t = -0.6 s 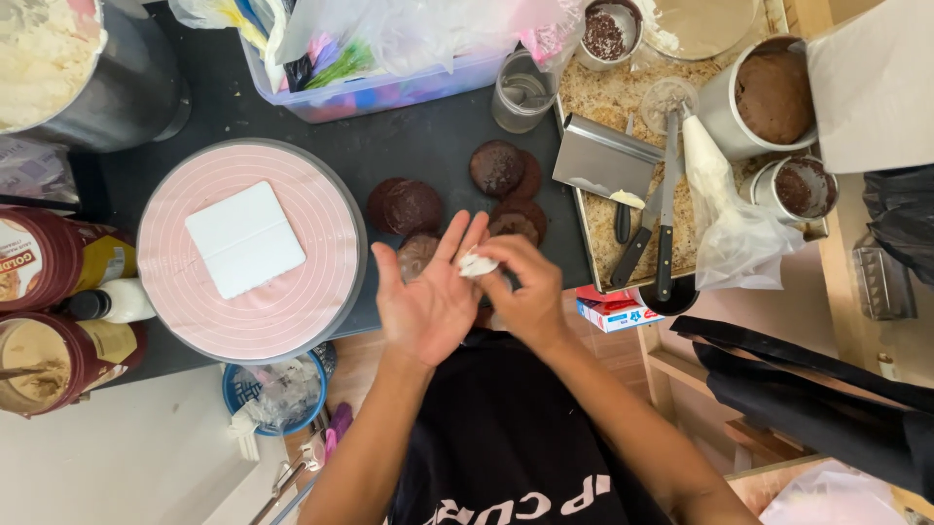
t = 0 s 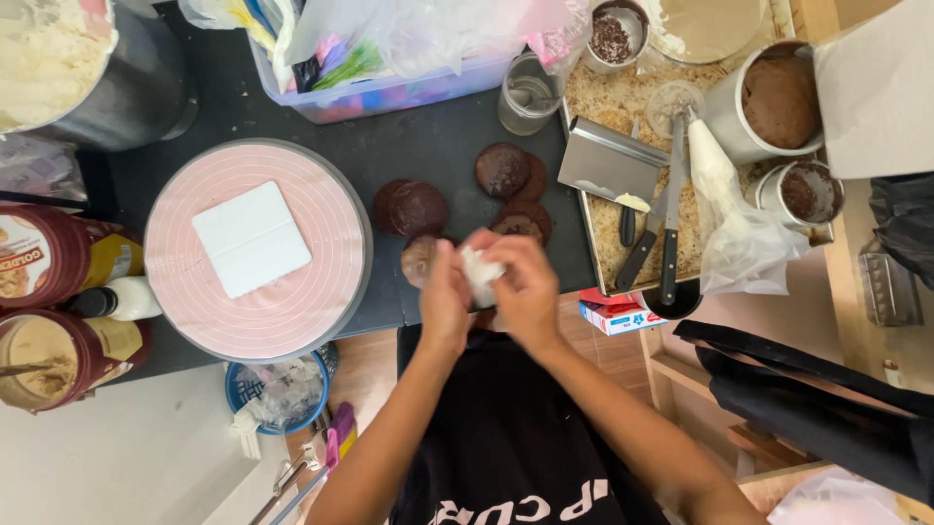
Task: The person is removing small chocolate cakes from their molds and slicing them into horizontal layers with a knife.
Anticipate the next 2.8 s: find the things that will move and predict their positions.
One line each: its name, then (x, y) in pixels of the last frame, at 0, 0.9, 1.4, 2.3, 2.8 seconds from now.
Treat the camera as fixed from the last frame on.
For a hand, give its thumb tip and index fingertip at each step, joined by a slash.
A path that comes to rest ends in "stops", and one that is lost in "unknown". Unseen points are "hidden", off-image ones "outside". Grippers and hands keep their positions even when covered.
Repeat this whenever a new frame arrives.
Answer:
crumpled white tissue: (482, 274) (490, 253) (504, 251) (511, 281) (478, 253)
left hand: (442, 245)/(481, 238) (479, 243)/(483, 232) (488, 247)/(495, 231) (507, 293)/(511, 267) (469, 249)/(471, 237)
right hand: (487, 271)/(485, 260) (495, 263)/(495, 240) (508, 257)/(515, 230) (513, 283)/(513, 265) (484, 271)/(474, 242)

